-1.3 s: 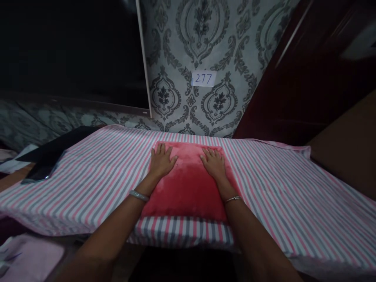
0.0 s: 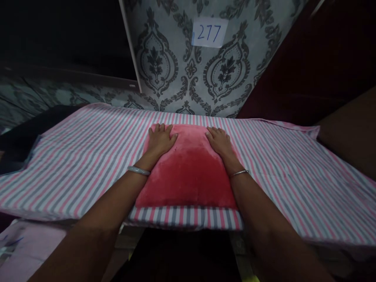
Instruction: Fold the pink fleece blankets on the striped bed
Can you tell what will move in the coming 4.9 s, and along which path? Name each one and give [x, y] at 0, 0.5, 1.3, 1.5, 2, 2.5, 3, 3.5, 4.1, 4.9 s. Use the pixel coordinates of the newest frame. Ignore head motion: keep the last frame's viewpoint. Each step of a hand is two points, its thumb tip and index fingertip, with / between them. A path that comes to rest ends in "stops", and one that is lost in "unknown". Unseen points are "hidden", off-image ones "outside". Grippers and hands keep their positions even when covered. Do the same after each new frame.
left hand: [176, 134]/[171, 127] [163, 152]/[160, 139] [130, 193]/[130, 194] [131, 195]/[129, 198] [136, 181]/[135, 186] [141, 172]/[138, 154] [176, 131]/[170, 126] [171, 131]/[171, 127] [152, 126]/[155, 119] [159, 158]/[155, 145]
right hand: [206, 133]/[206, 128] [226, 160]/[226, 148] [247, 196]/[245, 199] [244, 196]/[244, 200] [245, 186]/[242, 191] [256, 174]/[258, 160] [205, 130]/[205, 129] [207, 133]/[207, 129] [209, 133]/[209, 128] [179, 174]/[177, 157]

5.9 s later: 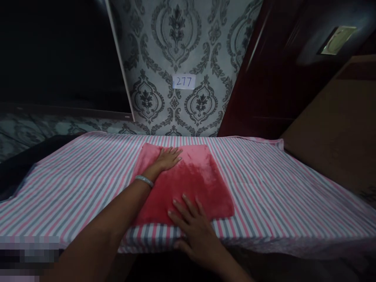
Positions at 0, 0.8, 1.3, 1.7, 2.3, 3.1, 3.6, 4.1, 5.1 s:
left hand: [180, 158]/[182, 151] [204, 162]/[206, 155] [204, 163]/[207, 155] [164, 157]/[168, 151] [159, 161]/[164, 154] [179, 161]/[182, 154] [179, 160]/[182, 154] [205, 162]/[208, 155] [198, 213]/[211, 197]
right hand: [173, 247]/[167, 213] [191, 198]/[188, 180] [199, 237]/[193, 213] [158, 205]/[152, 188] [138, 265]/[132, 228] [174, 196]/[171, 179] [183, 258]/[173, 226] [194, 193]/[191, 175] [204, 171]/[196, 162]

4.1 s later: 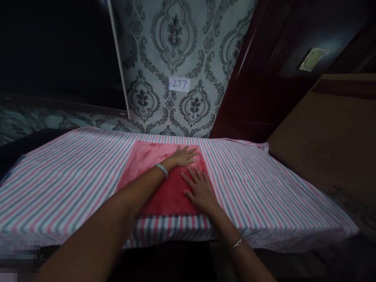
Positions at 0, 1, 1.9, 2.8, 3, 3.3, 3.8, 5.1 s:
left hand: [196, 161]/[199, 154] [186, 205]/[198, 192] [184, 211]/[195, 195] [163, 207]/[174, 190] [164, 205]/[174, 189] [151, 202]/[161, 190] [149, 207]/[151, 189] [150, 162]/[157, 158]
right hand: [183, 188]/[182, 172] [194, 168]/[187, 160] [187, 148]/[187, 143] [168, 148]/[167, 147] [168, 148]/[168, 146] [149, 159]/[145, 151] [135, 155]/[134, 150] [130, 201]/[124, 183]

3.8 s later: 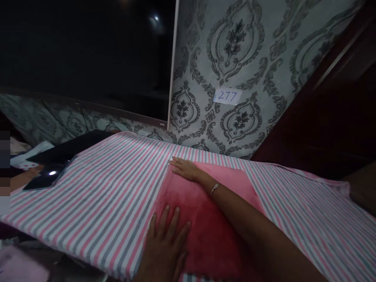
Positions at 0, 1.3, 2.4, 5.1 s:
left hand: [185, 245]/[191, 222] [191, 185]/[195, 179] [222, 189]/[224, 180] [187, 160]/[180, 161]
right hand: [171, 170]/[168, 162] [167, 236]/[162, 207] [218, 239]/[209, 212] [242, 178]/[240, 181]

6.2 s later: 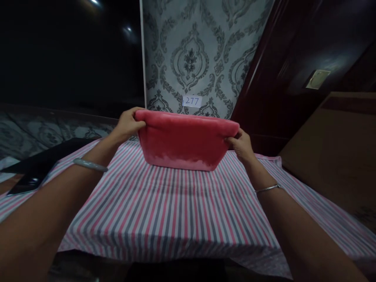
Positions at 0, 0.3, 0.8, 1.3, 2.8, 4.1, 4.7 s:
folded pink fleece blanket: [185, 141] [184, 153] [184, 144] [180, 179] stops
left hand: [144, 124]/[148, 114] [148, 116]/[149, 113] [144, 142]/[148, 129] [131, 202]/[141, 193] [156, 209]/[160, 194] [186, 219]/[191, 199] [184, 220]/[190, 201]
right hand: [226, 138]/[226, 130] [225, 134]/[225, 132] [221, 150]/[223, 147] [222, 198]/[221, 195] [151, 179]/[147, 167] [175, 172]/[171, 164] [177, 162]/[175, 156]

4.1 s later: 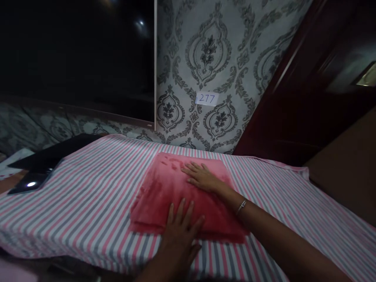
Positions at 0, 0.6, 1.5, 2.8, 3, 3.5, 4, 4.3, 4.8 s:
left hand: [197, 240]/[204, 216] [194, 239]/[202, 217] [228, 253]/[237, 224] [176, 198]/[172, 179] [178, 199]/[173, 179] [178, 199]/[174, 182] [193, 237]/[197, 211] [182, 235]/[188, 215] [159, 231]/[164, 212]
right hand: [185, 180]/[180, 169] [186, 166]/[184, 159] [205, 170]/[203, 162] [195, 199]/[195, 182] [201, 201]/[200, 185] [231, 229]/[226, 209] [199, 236]/[196, 213] [206, 238]/[200, 217] [151, 192]/[151, 175]

